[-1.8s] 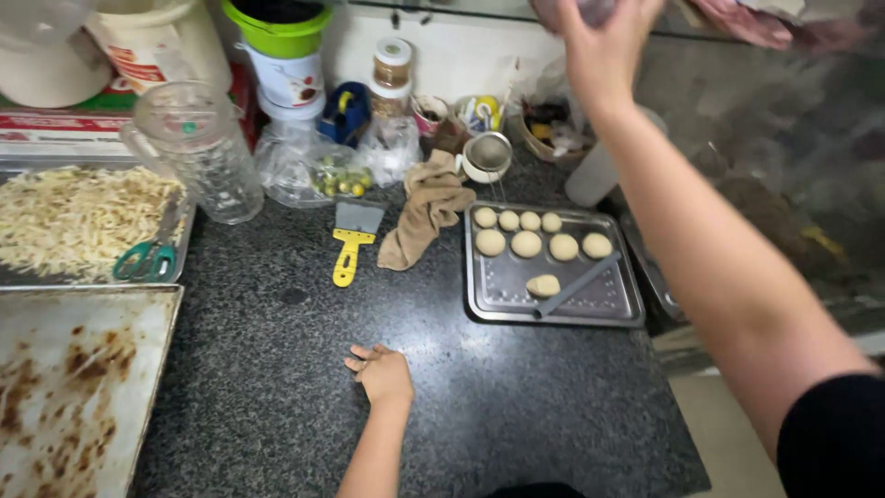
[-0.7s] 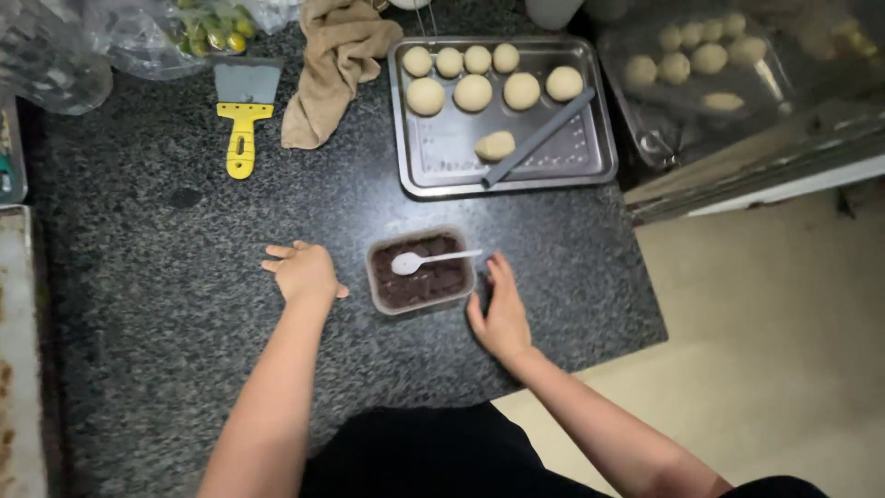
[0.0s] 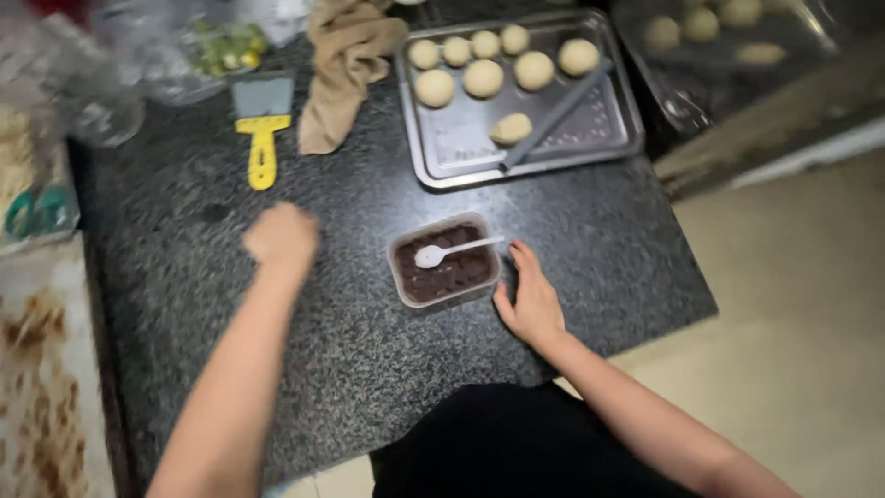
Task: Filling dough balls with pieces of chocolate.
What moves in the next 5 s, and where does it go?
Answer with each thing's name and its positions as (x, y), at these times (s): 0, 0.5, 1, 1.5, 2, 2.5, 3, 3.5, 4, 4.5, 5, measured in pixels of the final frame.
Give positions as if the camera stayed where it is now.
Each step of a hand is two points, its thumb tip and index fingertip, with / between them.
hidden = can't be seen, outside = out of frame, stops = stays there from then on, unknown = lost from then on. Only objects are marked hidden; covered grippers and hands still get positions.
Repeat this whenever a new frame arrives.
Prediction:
white plastic spoon: (445, 252) (445, 252) (445, 252) (445, 252) (462, 240) (404, 249) (392, 232) stops
yellow-handled scraper: (263, 126) (257, 136) (410, 259) (558, 290) (553, 272) (551, 273) (551, 273) (600, 292) (445, 323) (427, 305) (409, 330)
square chocolate piece: hidden hidden hidden hidden hidden hidden hidden (403, 311) (372, 322) (378, 311) (373, 314)
left hand: (303, 226)/(290, 228) (265, 188)/(240, 174) (418, 347)/(389, 307) (531, 364)/(523, 339) (448, 256)/(440, 253) (413, 254)/(377, 223) (445, 269)/(426, 269) (401, 326)/(389, 316) (376, 335)/(366, 326) (389, 336)/(359, 307) (388, 329)/(361, 311)
right hand: (500, 286)/(510, 249) (498, 293)/(511, 259) (518, 288)/(528, 258) (545, 295)/(545, 281) (543, 285)/(533, 266) (546, 288)/(530, 268) (546, 287)/(529, 266) (583, 276)/(584, 257) (436, 341)/(436, 325) (419, 321)/(416, 278) (396, 340)/(371, 308)

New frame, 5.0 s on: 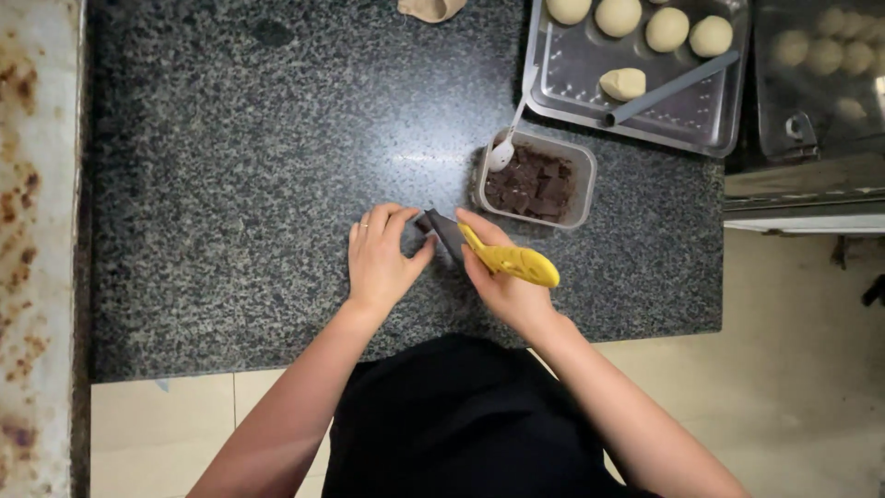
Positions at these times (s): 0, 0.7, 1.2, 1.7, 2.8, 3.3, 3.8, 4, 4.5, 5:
yellow-handled scraper: (484, 250) (475, 246) (471, 249) (465, 251) (464, 243) (465, 251) (667, 232) (694, 234) (598, 239) (593, 239)
small chocolate fragment: hidden hidden hidden hidden hidden hidden (423, 228) (423, 228) (419, 198) (524, 190)
left hand: (435, 242)/(417, 215) (432, 234)/(418, 219) (430, 238)/(420, 223) (432, 239)/(421, 225) (434, 238)/(423, 225) (434, 242)/(424, 228) (434, 241)/(419, 220) (435, 242)/(418, 220) (433, 213)/(417, 193) (527, 213)/(518, 188)
right hand: (465, 256)/(455, 216) (460, 251)/(441, 218) (461, 255)/(439, 224) (455, 252)/(432, 222) (456, 249)/(434, 215) (452, 257)/(432, 224) (628, 227)/(650, 192) (665, 225)/(691, 194) (602, 234)/(598, 208) (597, 236)/(594, 213)

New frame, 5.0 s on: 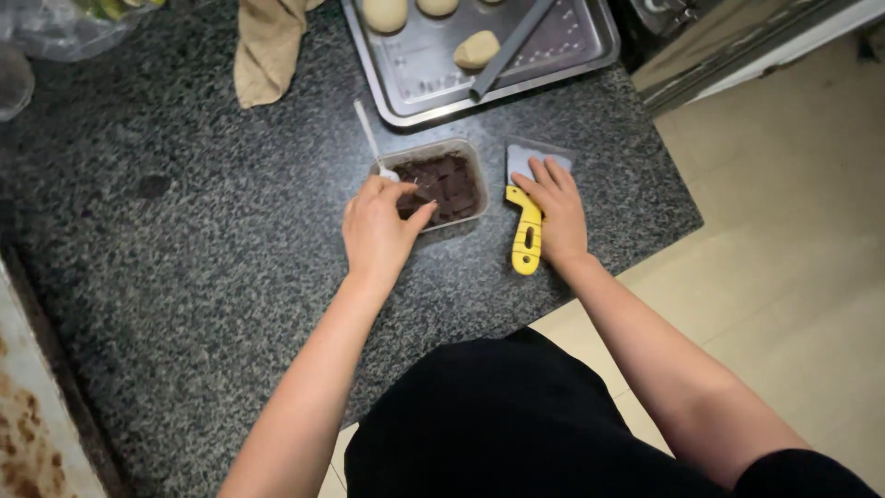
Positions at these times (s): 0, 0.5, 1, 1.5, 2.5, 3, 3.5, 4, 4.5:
small chocolate fragment: (420, 192) (371, 229) (326, 262) (327, 250) (309, 241) (304, 242) (305, 239) (299, 248) (299, 248)
small dough ball: hidden hidden hidden hidden outside outside (416, 256) hidden hidden
left hand: (433, 212)/(413, 194) (400, 225)/(387, 205) (339, 278)/(322, 259) (339, 262)/(324, 247) (324, 249)/(300, 237) (320, 248)/(296, 239) (324, 244)/(300, 235) (341, 271)/(317, 259) (364, 285)/(339, 264)
right hand: (527, 193)/(512, 173) (523, 196)/(513, 174) (527, 192)/(515, 172) (528, 186)/(512, 163) outside outside (428, 273)/(424, 252) (390, 304)/(386, 265) (383, 322)/(373, 259)

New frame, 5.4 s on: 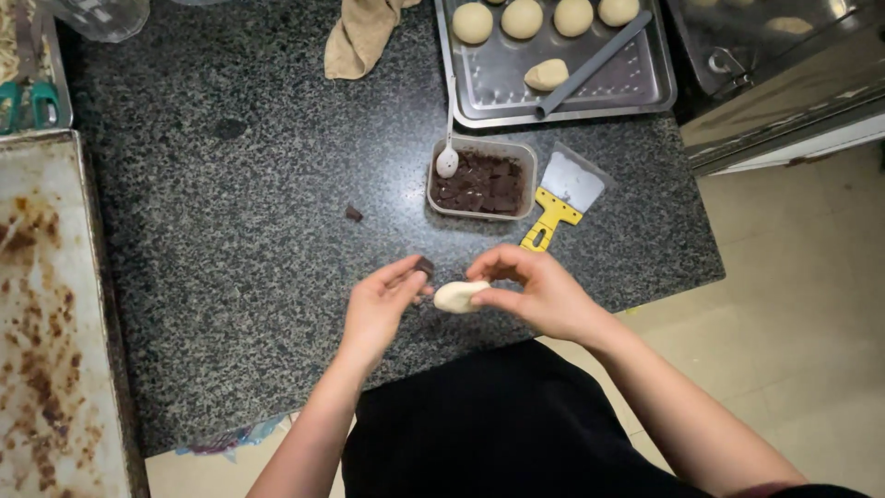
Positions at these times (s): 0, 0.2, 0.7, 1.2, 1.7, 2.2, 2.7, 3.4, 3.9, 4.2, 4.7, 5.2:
square chocolate piece: (425, 266) (445, 264) hidden hidden hidden hidden (481, 274) (471, 271) (471, 279) (471, 283) (471, 290) (461, 268)
small dough ball: (460, 296) (458, 287) (461, 283) (471, 303) (473, 300) (467, 287) (483, 269) (474, 269) (483, 289) (480, 290) (473, 288) (463, 264)
left hand: (421, 279)/(415, 258) (436, 280)/(438, 253) (458, 289)/(460, 274) (467, 308)/(472, 302) (461, 316)/(471, 315) (460, 313)/(472, 302) (440, 283)/(478, 227) (475, 286)/(483, 261) (482, 295)/(491, 264) (476, 298)/(477, 263) (450, 297)/(388, 238) (429, 238)/(456, 233)
right hand: (473, 305)/(469, 274) (474, 292)/(473, 262) (469, 276)/(467, 252) (451, 328)/(445, 280) (462, 359)/(444, 257) (476, 360)/(455, 223) (462, 312)/(457, 253) (449, 310)/(457, 214) (451, 312)/(454, 279) (445, 313)/(456, 286) (441, 310)/(432, 272) (440, 312)/(443, 203)

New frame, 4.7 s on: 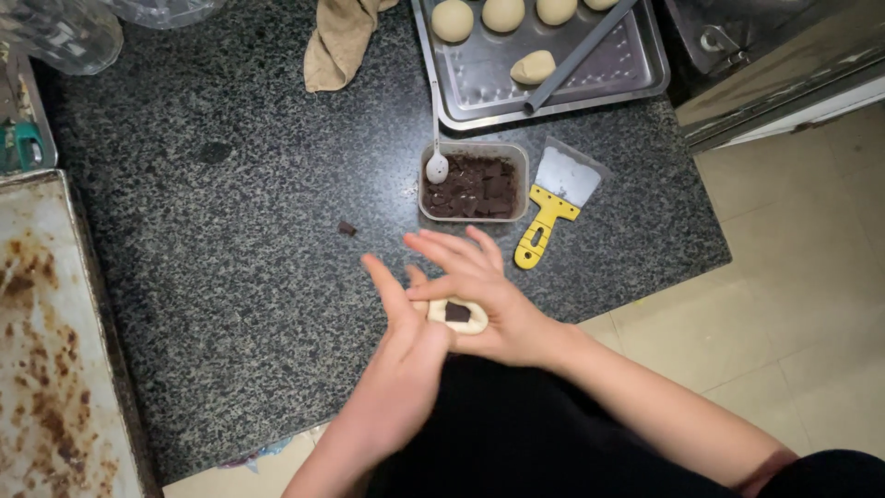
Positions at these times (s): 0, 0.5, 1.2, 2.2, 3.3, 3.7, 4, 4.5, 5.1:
square chocolate piece: (458, 313) (447, 288) (419, 283) (421, 296) (418, 289) (420, 271) (420, 278) hidden hidden
small dough ball: (458, 315) (446, 288) (420, 281) (422, 298) (419, 297) (417, 281) (416, 291) (414, 286) (423, 284)
left hand: (434, 326)/(368, 263) (413, 256)/(442, 246) (394, 240)/(409, 219) (407, 237)/(425, 229) (366, 226)/(431, 232) (385, 238)/(436, 232) (383, 238)/(445, 247) (368, 234)/(427, 228) (389, 242)/(430, 225)
right hand: (427, 338)/(415, 300) (425, 343)/(419, 228) (427, 304)/(427, 278) (423, 309)/(429, 296) (424, 292)/(429, 285) (426, 292)/(422, 265) (421, 300)/(424, 287) (425, 295)/(431, 284) (422, 289)/(432, 278)

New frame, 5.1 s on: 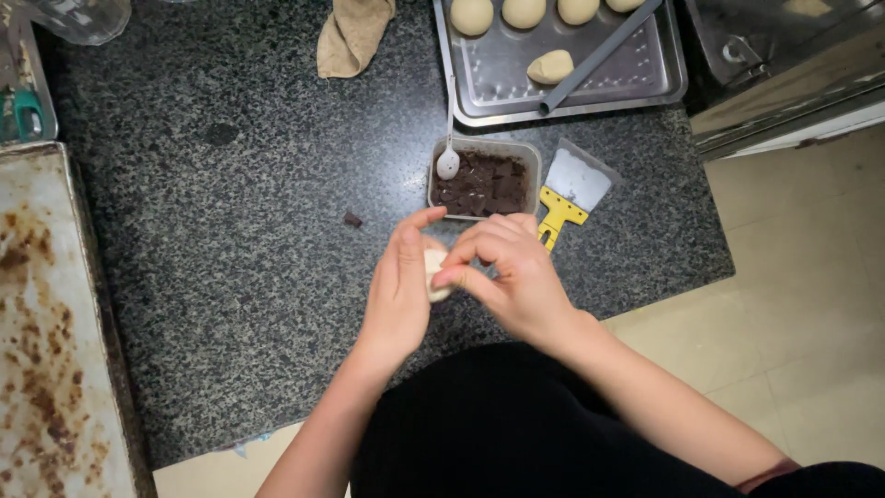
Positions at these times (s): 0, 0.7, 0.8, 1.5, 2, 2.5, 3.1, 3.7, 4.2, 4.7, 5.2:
small dough ball: (436, 274) (429, 269) (426, 276) (430, 323) (364, 273) (319, 267) (271, 261) stops
small dough ball: hidden hidden hidden hidden hidden hidden outside outside outside (403, 275) hidden
left hand: (401, 230)/(441, 216) (378, 223)/(442, 214) (380, 227)/(445, 217) (451, 261)/(461, 232) (379, 249)/(320, 222) (319, 233)/(272, 207) (381, 122)/(366, 81) outside outside (397, 288)/(388, 264) (439, 253)/(413, 215)
right hand: (433, 279)/(444, 269) (435, 272)/(445, 262) (429, 292)/(436, 261) (431, 359)/(451, 278) (457, 310)/(472, 243) (540, 199)/(549, 198) (590, 163)/(600, 158) (581, 173)/(610, 161) (575, 170)/(602, 160) (570, 174)/(594, 162) (568, 168)/(594, 160)

